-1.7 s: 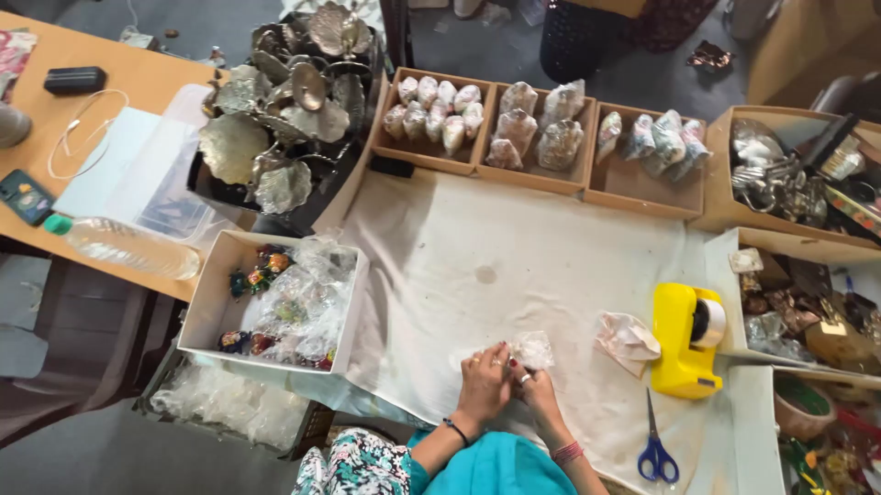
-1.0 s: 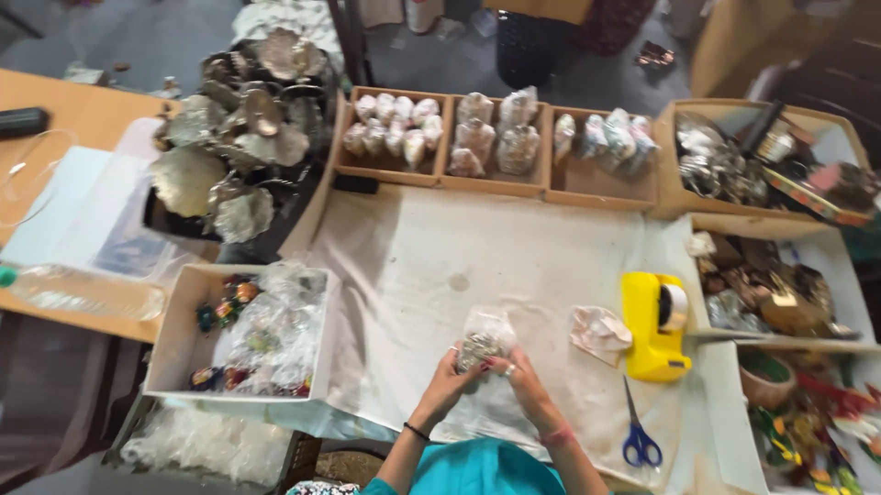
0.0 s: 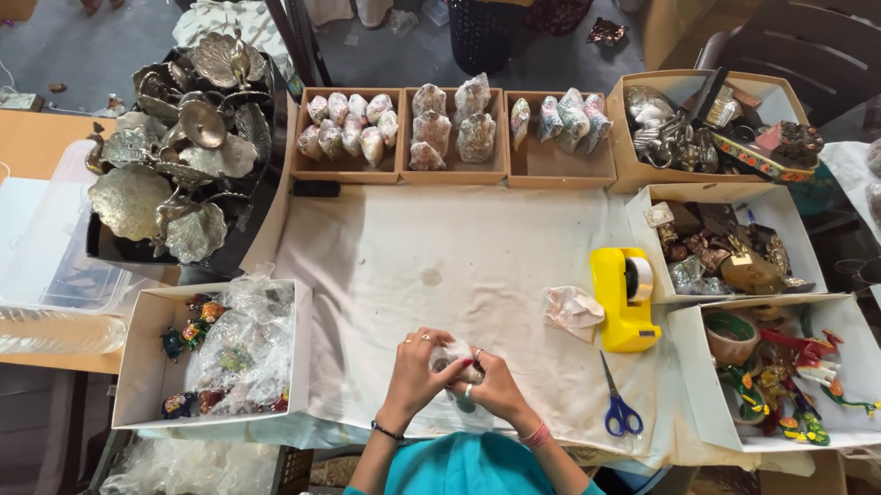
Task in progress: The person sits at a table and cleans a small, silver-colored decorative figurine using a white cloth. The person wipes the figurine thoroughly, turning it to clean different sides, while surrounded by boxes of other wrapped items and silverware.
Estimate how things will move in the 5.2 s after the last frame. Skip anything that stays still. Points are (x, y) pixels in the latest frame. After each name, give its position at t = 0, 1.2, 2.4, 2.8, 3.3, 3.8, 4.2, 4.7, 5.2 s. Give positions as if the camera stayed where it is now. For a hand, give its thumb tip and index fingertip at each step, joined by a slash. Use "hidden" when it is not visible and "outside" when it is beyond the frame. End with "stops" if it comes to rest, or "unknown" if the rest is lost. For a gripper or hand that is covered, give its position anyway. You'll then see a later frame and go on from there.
silver figurine in clear plastic wrap: (453, 363) (466, 378) (462, 348) (453, 345) (457, 363) (468, 366) (465, 374) (466, 379) (468, 381)
left hand: (464, 361)/(448, 342) (436, 316)/(441, 314) (448, 351)/(456, 332) (446, 349)/(458, 335) (470, 362)/(471, 351) (470, 357)/(473, 355) (461, 354)/(462, 353) (446, 351)/(463, 347) (465, 359)/(464, 354)
right hand: (450, 386)/(455, 365) (462, 382)/(458, 373) (476, 350)/(480, 335) (467, 356)/(471, 338) (486, 347)/(478, 331) (482, 341)/(492, 334) (486, 348)/(486, 329) (474, 355)/(473, 346) (476, 352)/(476, 349)

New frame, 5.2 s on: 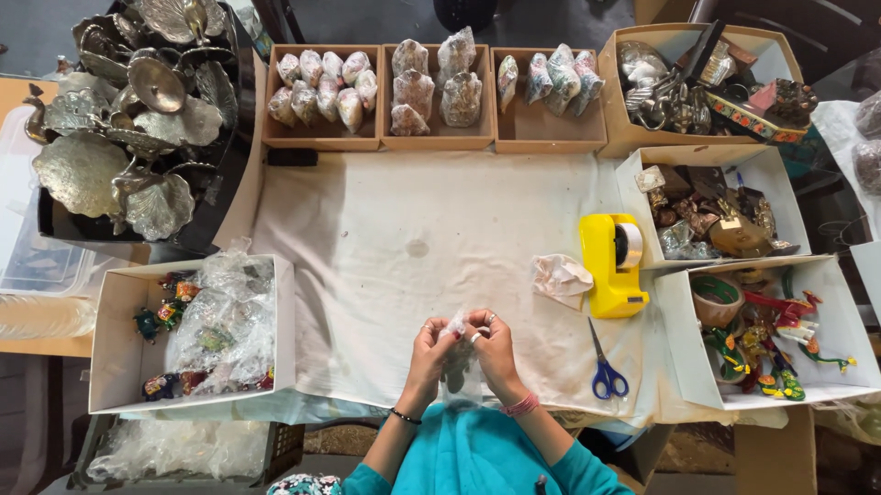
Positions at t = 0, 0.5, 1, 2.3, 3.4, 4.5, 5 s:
silver figurine in clear plastic wrap: (457, 353) (460, 357) (461, 344) (447, 341) stops
left hand: (453, 332)/(452, 327) (447, 333)/(453, 327) (459, 329)/(457, 317) (426, 318)/(440, 305) (428, 325)/(438, 313) (441, 332)/(426, 311) (426, 328)/(420, 312)
right hand: (465, 325)/(464, 322) (460, 328)/(455, 323) (472, 318)/(463, 311) (473, 326)/(475, 298) (477, 344)/(465, 332) (466, 336)/(466, 331) (462, 353)/(460, 346)

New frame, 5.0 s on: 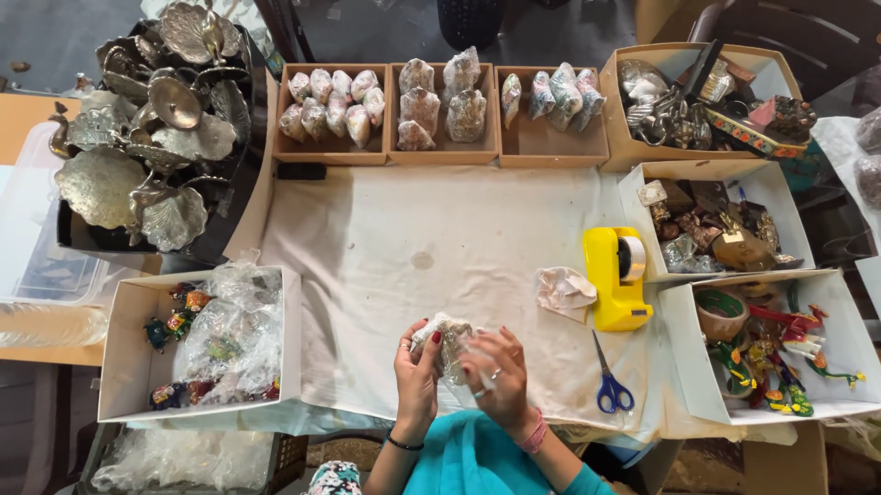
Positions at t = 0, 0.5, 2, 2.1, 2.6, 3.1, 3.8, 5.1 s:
silver figurine in clear plastic wrap: (449, 345) (452, 348) (464, 365) (464, 364) (465, 367) (464, 355) (457, 346) (463, 352)
left hand: (430, 338)/(424, 321) (444, 338)/(431, 321) (445, 344)/(443, 330) (446, 345)/(445, 331) (447, 345)/(447, 331) (456, 348)/(447, 330) (461, 351)/(437, 330) (461, 362)/(441, 334)
right hand: (466, 363)/(463, 355) (490, 340)/(498, 323) (653, 313)/(665, 312) (649, 315)/(661, 315) (643, 312)/(659, 315) (545, 336)/(542, 327) (479, 346)/(487, 335) (473, 345)/(473, 331)

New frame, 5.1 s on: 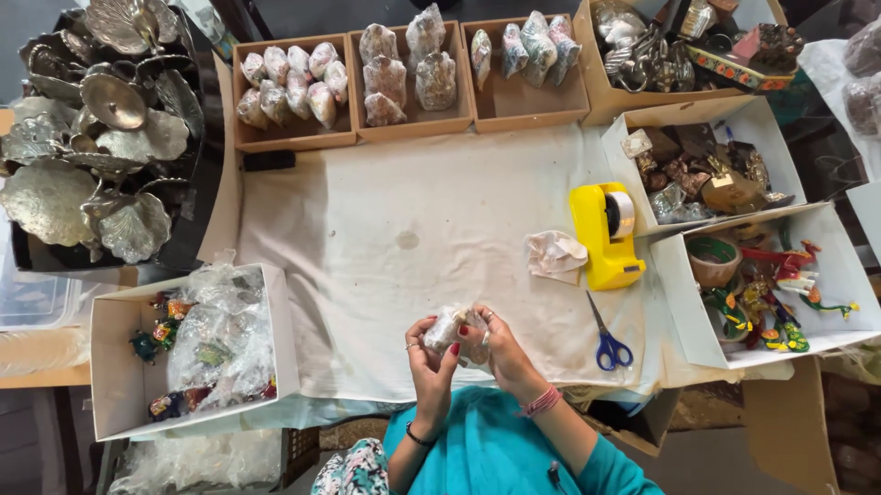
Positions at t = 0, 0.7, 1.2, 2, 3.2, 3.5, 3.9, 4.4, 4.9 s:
silver figurine in clear plastic wrap: (457, 336) (451, 325) (468, 326) (469, 332) (469, 346) (463, 340) (459, 333) (476, 337) (463, 335)
left hand: (456, 347)/(433, 320) (411, 332)/(402, 315) (449, 338)/(462, 326) (449, 326)/(463, 310) (455, 332)/(464, 321) (448, 328)/(454, 325) (445, 332)/(452, 333) (447, 335)/(456, 323) (450, 328)/(457, 327)
right hand: (466, 328)/(466, 313) (453, 342)/(446, 325) (477, 331)/(478, 306) (471, 322)/(467, 313) (474, 334)/(468, 314) (458, 342)/(462, 316) (448, 347)/(459, 320) (470, 325)/(473, 310) (458, 333)/(462, 310)

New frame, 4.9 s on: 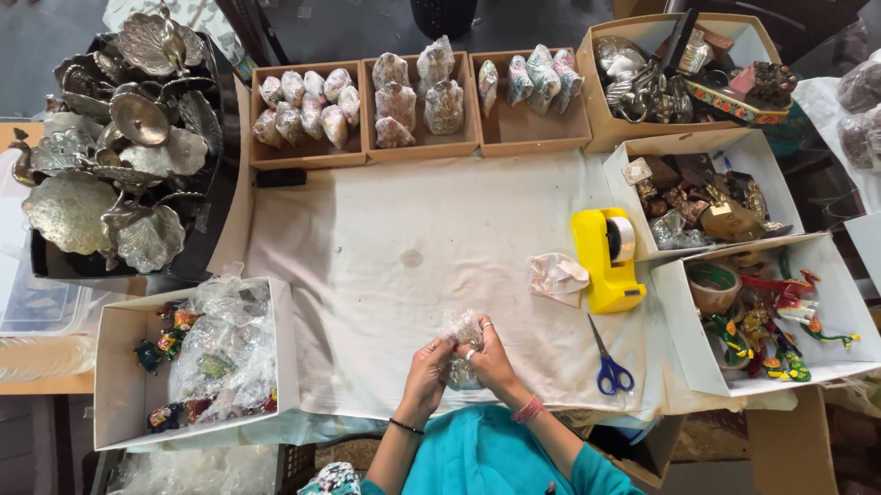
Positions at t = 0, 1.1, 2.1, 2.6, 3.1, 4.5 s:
silver figurine in clear plastic wrap: (463, 348) (453, 338) (455, 345) (452, 347) (451, 348) (448, 359)
left hand: (449, 341)/(457, 341) (444, 319)/(451, 316) (454, 328)/(456, 311) (440, 327)/(446, 314) (437, 328)/(441, 315) (435, 333)/(447, 327)
right hand: (457, 346)/(462, 323) (458, 322)/(457, 315) (460, 331)/(452, 317) (458, 330)/(452, 331) (456, 329)/(454, 320) (456, 355)/(446, 339)

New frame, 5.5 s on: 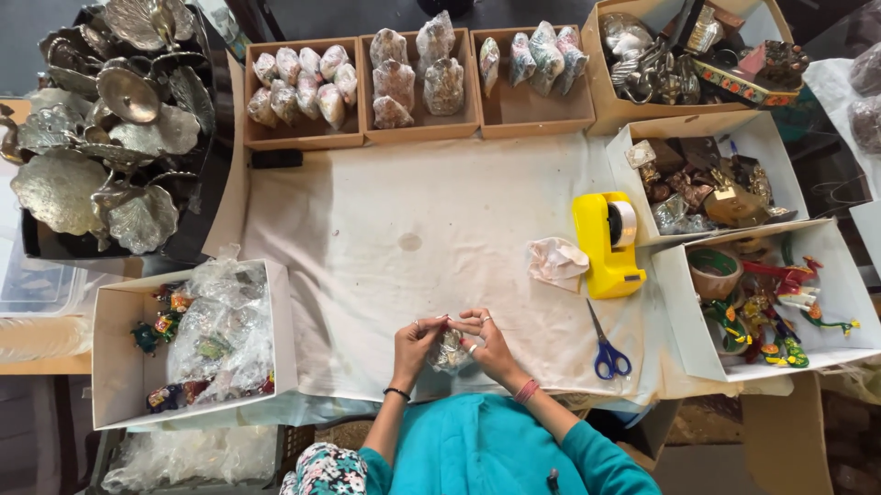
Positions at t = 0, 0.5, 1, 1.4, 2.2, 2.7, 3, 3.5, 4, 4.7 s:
right hand: (464, 343)/(454, 319) (439, 379)/(438, 321) (439, 362)/(441, 319) (443, 359)/(448, 315) (640, 260)/(639, 258) (643, 277)/(646, 276) (641, 280)/(644, 280) (638, 286)/(653, 287) (635, 285)/(650, 287) (622, 297)/(635, 294)

